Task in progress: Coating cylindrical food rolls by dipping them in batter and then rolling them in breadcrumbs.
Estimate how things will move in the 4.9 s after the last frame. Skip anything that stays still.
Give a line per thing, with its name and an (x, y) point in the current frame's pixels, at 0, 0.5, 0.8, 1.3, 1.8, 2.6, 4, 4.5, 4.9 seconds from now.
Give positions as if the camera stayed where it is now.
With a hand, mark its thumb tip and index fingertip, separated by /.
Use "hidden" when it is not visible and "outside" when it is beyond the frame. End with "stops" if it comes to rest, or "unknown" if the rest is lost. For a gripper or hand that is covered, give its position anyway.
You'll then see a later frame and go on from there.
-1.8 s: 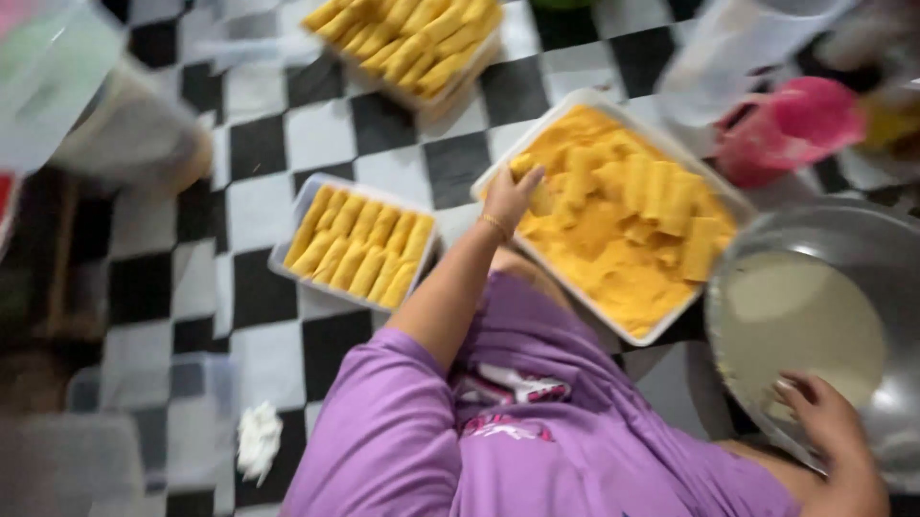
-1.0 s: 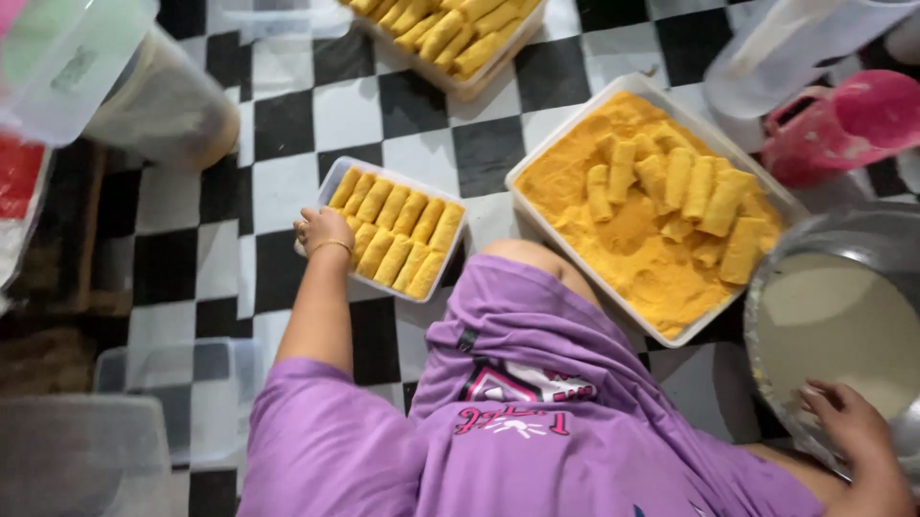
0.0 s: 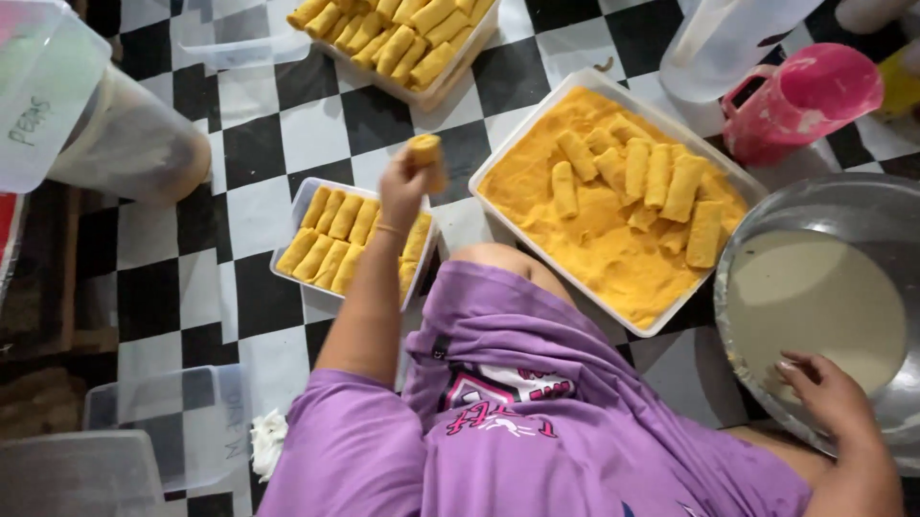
breaded roll: (427, 162) (387, 222) (398, 228) stops
breaded roll: (563, 188) (563, 188) (563, 188) (550, 162) (390, 183) (381, 223) stops
breaded roll: (614, 172) (614, 172) (614, 172) (614, 172) (614, 172) (614, 172) (614, 172) (609, 150) (483, 140)
left hand: (427, 170)/(424, 145) (403, 230)/(399, 221) (510, 183)/(512, 176) (558, 163)/(555, 153) (397, 188)/(385, 176) (560, 155)/(560, 161) (428, 173)/(421, 157) (609, 162)/(594, 153) (475, 148)/(449, 113)
right hand: (785, 369)/(786, 362) (786, 367)/(789, 361) (781, 367)/(784, 357) (781, 365)/(786, 356) (785, 362)/(786, 355) (771, 373)/(775, 366) (776, 370)/(779, 364) (764, 367)/(765, 357) (776, 366)/(775, 360)

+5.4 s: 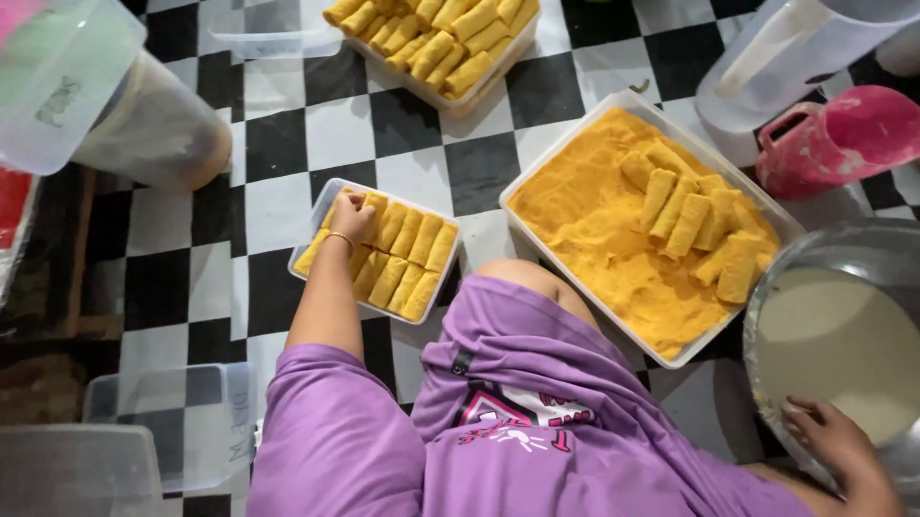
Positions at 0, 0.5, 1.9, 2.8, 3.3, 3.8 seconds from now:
breaded roll: (657, 198) (657, 198) (357, 210) stops
breaded roll: hidden hidden (607, 242) (579, 220) (502, 181) (339, 202)
left hand: (370, 210)/(362, 202) (633, 196)/(618, 173) (359, 216)/(350, 204) (595, 238)/(594, 217) (503, 192)/(485, 161) (340, 209)/(323, 188)
right hand: (791, 409)/(789, 407) (780, 397)/(779, 391) (790, 402)/(790, 396) (779, 396)/(781, 385) (784, 401)/(777, 393) (785, 406)/(787, 400)

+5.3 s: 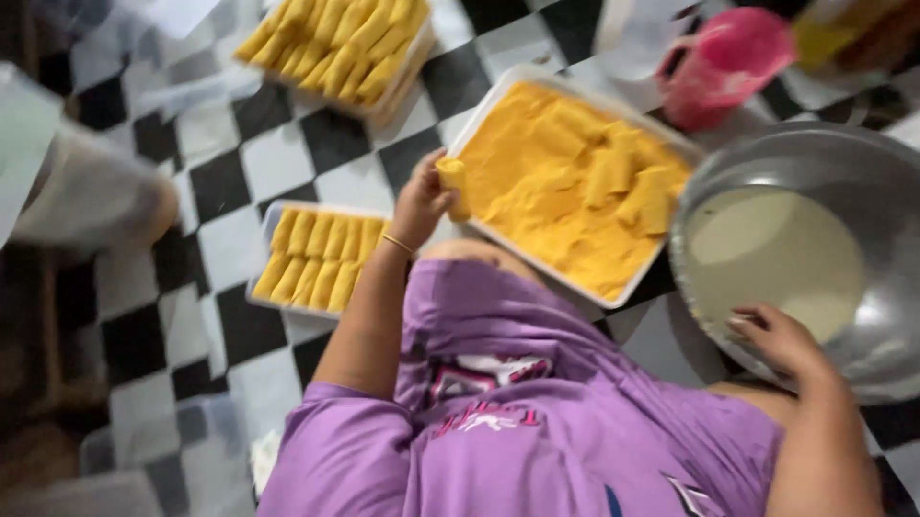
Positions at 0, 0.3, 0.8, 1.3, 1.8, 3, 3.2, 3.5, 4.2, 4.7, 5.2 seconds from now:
breaded roll: (454, 188) (363, 279) (360, 294) stops
breaded roll: (599, 178) (599, 178) (599, 178) (596, 176) (564, 170) (378, 245) stops
breaded roll: (622, 162) (622, 162) (622, 162) (622, 162) (622, 162) (622, 162) (594, 164) (584, 176) (331, 267) (336, 279) (341, 290)
left hand: (449, 201)/(445, 153) (367, 275)/(365, 263) (373, 273)/(357, 269) (572, 170)/(588, 179) (562, 185)/(553, 155) (576, 185)/(563, 168) (591, 185)/(571, 167) (573, 194)/(572, 166) (342, 262)/(329, 248) (391, 239)/(372, 225) (551, 201)/(550, 181)

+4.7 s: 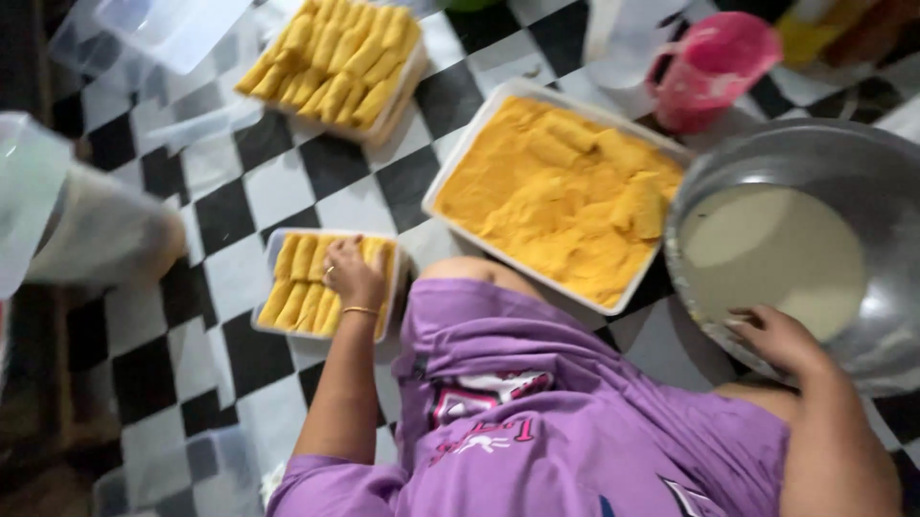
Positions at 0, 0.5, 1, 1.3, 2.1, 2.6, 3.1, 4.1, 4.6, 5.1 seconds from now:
breaded roll: (529, 186) (522, 190) (516, 195) (504, 177) (317, 293) (313, 306) stops
breaded roll: (571, 132) (571, 132) (571, 132) (571, 132) (571, 132) (571, 132) (544, 174) (351, 222) (354, 252) (342, 253)
breaded roll: (553, 149) (553, 149) (553, 149) (553, 149) (553, 149) (553, 149) (553, 149) (553, 149) (553, 149) (503, 184)
left hand: (382, 254)/(363, 241) (540, 207)/(537, 186) (511, 183)/(519, 178) (504, 194)/(492, 165) (329, 296)/(322, 295) (502, 183)/(508, 167) (551, 168)/(536, 170) (368, 233)/(351, 213) (372, 235)/(353, 229) (524, 192)/(526, 191)
right hand: (736, 326)/(737, 316) (732, 327)/(735, 316) (729, 329)/(731, 319) (738, 321)/(738, 312) (739, 319)/(739, 307) (737, 333)/(736, 320) (736, 332)/(735, 321) (731, 320)/(730, 310) (730, 319)/(731, 311) (718, 314)/(717, 305)

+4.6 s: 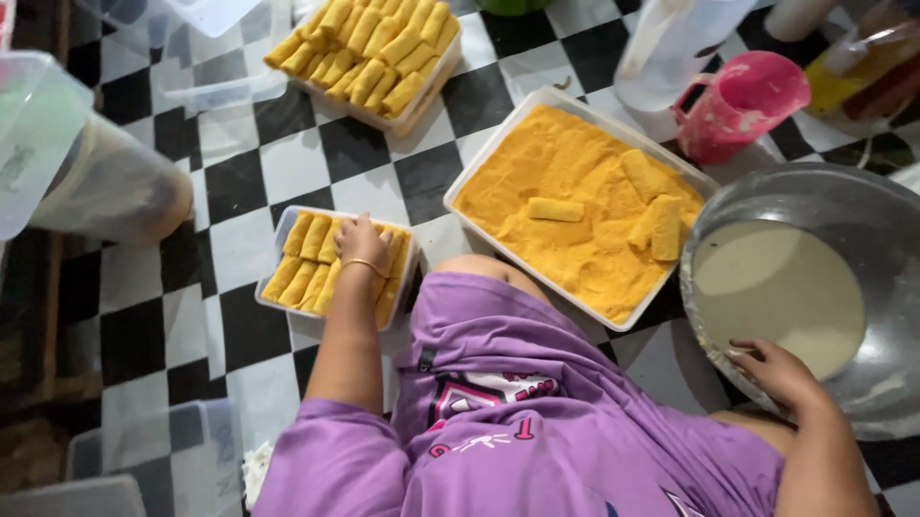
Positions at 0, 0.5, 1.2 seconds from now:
breaded roll: (555, 210) (527, 198) (459, 187)
left hand: (392, 231)/(373, 223) (547, 208)/(549, 207) (455, 185)/(460, 174)

